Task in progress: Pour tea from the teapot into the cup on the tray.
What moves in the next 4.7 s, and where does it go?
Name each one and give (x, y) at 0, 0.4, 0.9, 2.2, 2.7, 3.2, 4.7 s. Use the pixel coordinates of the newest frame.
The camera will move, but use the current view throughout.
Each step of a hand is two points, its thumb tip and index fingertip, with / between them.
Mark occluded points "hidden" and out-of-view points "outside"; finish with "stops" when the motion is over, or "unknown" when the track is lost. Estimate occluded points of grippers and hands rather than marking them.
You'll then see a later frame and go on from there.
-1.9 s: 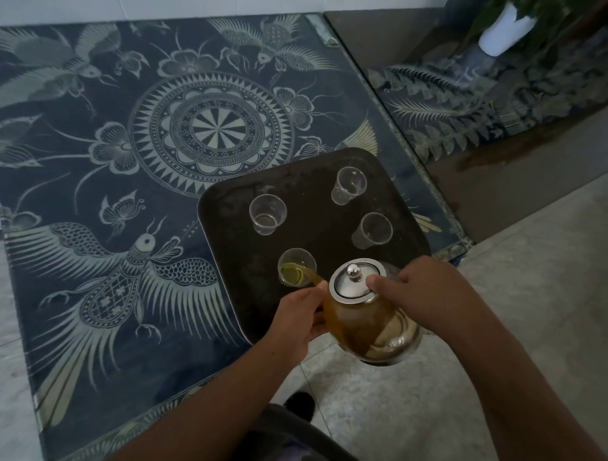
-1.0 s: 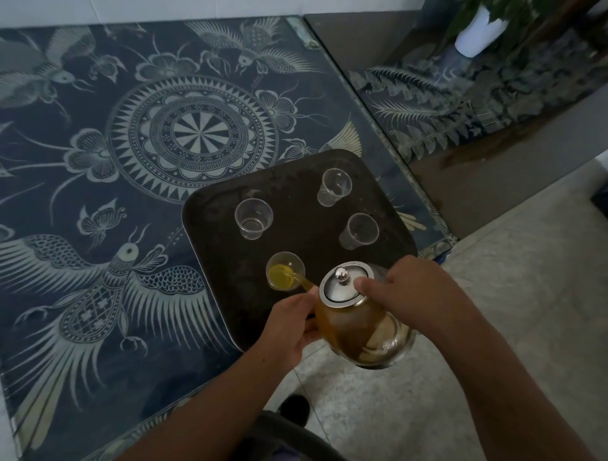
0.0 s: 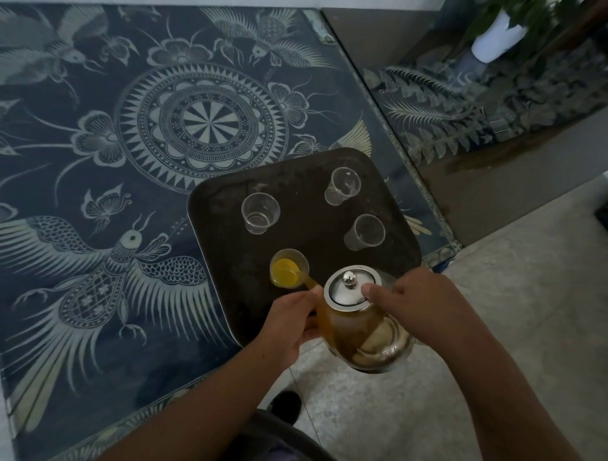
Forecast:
glass teapot with metal lid: (363, 318) (361, 321) (384, 311) (443, 271) (440, 270) (440, 266) (444, 266)
left hand: (321, 291)/(334, 298) (318, 291)/(325, 295) (340, 279)/(349, 285) (396, 250)/(406, 255) (393, 251)/(407, 257) stops
right hand: (364, 284)/(402, 312) (375, 295)/(410, 323) (408, 291)/(443, 321) (456, 245)/(493, 265) (445, 238)/(486, 258) (443, 232)/(485, 251) (442, 231)/(485, 243)

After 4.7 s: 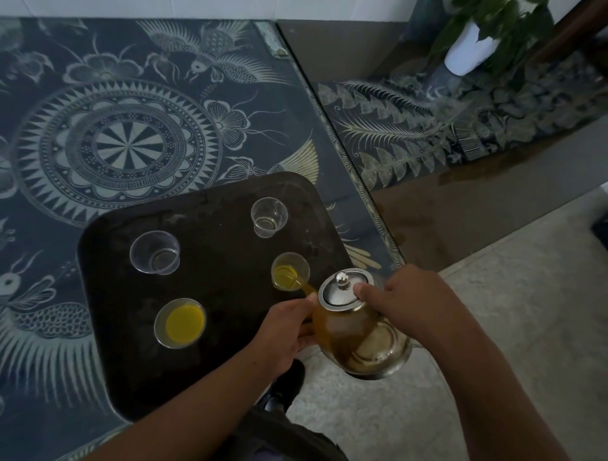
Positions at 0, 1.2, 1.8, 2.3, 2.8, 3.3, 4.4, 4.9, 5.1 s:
glass teapot with metal lid: (360, 323) (363, 320) (392, 287) (388, 234) (357, 214) (351, 210) (348, 207) stops
left hand: (317, 301)/(334, 306) (320, 297)/(334, 303) (339, 275)/(353, 278) (333, 228)/(341, 228) (309, 207)/(322, 210) (306, 206)/(321, 210) (305, 210)/(318, 209) stops
right hand: (353, 283)/(397, 303) (357, 283)/(401, 308) (398, 259)/(441, 270) (403, 208)/(434, 223) (362, 186)/(401, 197) (350, 182)/(391, 188) (331, 180)/(375, 179) (326, 182)/(370, 179) (324, 180)/(368, 179)

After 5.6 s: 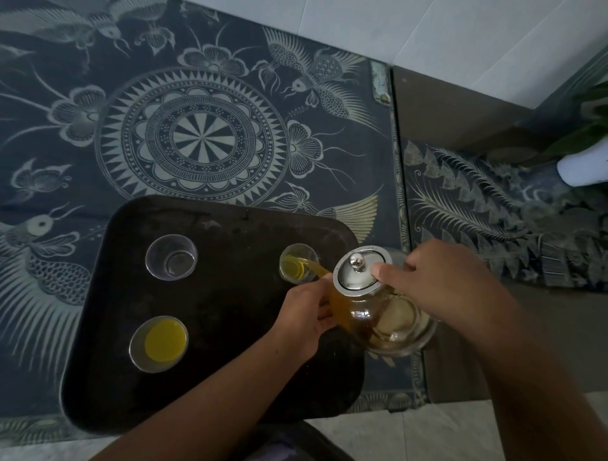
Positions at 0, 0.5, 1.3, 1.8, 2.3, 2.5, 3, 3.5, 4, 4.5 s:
glass teapot with metal lid: (380, 302) (383, 305) (387, 307) (386, 309) (393, 328) (389, 349) (291, 373) (221, 329) (227, 323) (227, 323)
left hand: (334, 278)/(349, 281) (337, 280)/(353, 284) (339, 282)/(357, 286) (340, 283)/(353, 285) (338, 285)/(352, 295) (327, 297)/(339, 309) (234, 307)/(252, 319) (192, 277)/(209, 286) (201, 280)/(220, 288) (202, 284)/(222, 293)
right hand: (368, 266)/(416, 289) (373, 268)/(424, 292) (375, 270)/(425, 292) (379, 275)/(428, 302) (404, 294)/(438, 326) (403, 314)/(444, 351) (297, 349)/(358, 404) (221, 306)/(267, 358) (215, 289)/(261, 334) (211, 285)/(255, 326)

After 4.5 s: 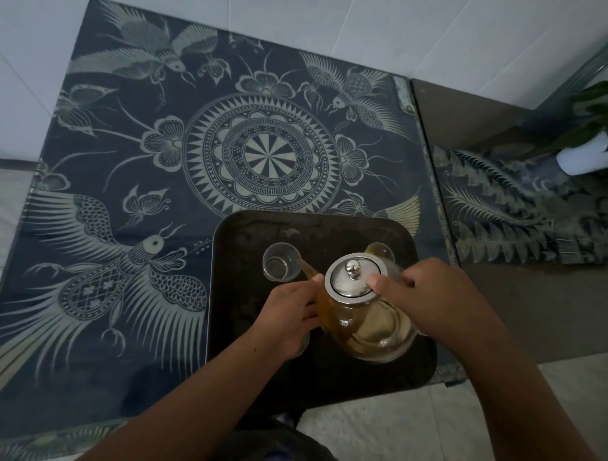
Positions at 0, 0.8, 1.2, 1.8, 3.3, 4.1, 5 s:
right hand: (368, 278)/(411, 305) (349, 268)/(397, 293) (347, 262)/(394, 284) (349, 259)/(397, 279) (346, 254)/(392, 270) (346, 254)/(391, 270) (367, 268)/(413, 298)

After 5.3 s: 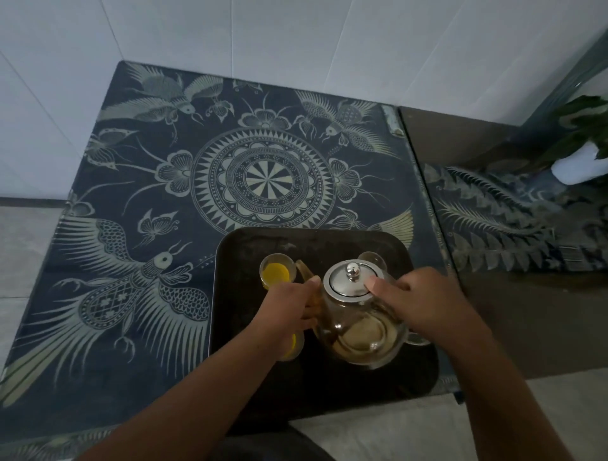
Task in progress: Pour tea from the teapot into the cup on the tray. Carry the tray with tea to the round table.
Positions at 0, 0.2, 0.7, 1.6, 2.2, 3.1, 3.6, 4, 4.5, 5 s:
glass teapot with metal lid: (361, 316) (350, 318) (283, 325) (143, 303) (146, 310) (144, 312) (139, 314) (131, 315) stops
left hand: (318, 279)/(324, 289) (311, 285)/(319, 294) (239, 301)/(253, 313) (98, 266)/(110, 264) (115, 269)/(127, 263) (127, 267)/(138, 273) (128, 282)/(138, 270) (266, 371)/(264, 363) (328, 401)/(319, 377) (304, 345)/(288, 341)
right hand: (365, 278)/(400, 311) (368, 291)/(408, 325) (313, 320)/(358, 348) (127, 309)/(145, 348) (123, 315)/(125, 356) (116, 320)/(110, 361) (181, 343)/(190, 363) (317, 395)/(322, 408) (387, 410)/(392, 399) (402, 345)/(406, 335)

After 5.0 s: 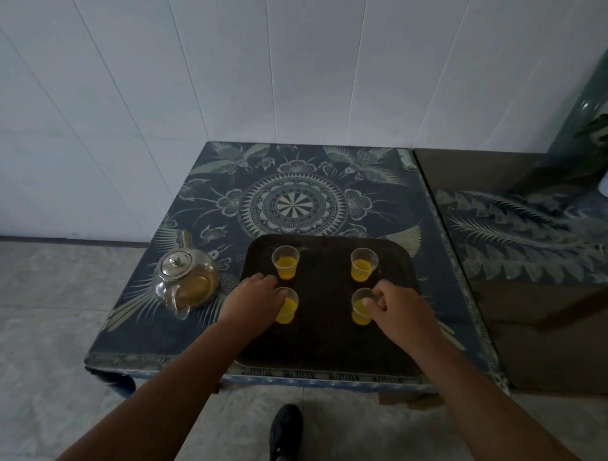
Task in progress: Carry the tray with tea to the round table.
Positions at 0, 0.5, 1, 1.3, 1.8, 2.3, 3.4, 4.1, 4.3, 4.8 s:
dark tray with four plastic cups: (327, 299) (327, 299) (328, 299) (329, 302) (330, 301) (329, 300) (339, 282) (338, 261) (341, 264) (380, 284)
left hand: (286, 288)/(278, 289) (256, 274)/(249, 267) (248, 289)/(243, 268) (251, 281)/(240, 274) (249, 276)/(241, 286) (246, 275)/(240, 286) (248, 250)/(244, 261) (233, 232)/(230, 243) (236, 234)/(232, 246) (274, 241)/(270, 252)
right hand: (364, 296)/(372, 293) (384, 273)/(393, 273) (399, 296)/(419, 286) (404, 296)/(418, 293) (410, 285)/(419, 297) (411, 286)/(420, 298) (431, 261)/(442, 277) (441, 235)/(453, 251) (445, 240)/(455, 257) (494, 268)/(508, 290)

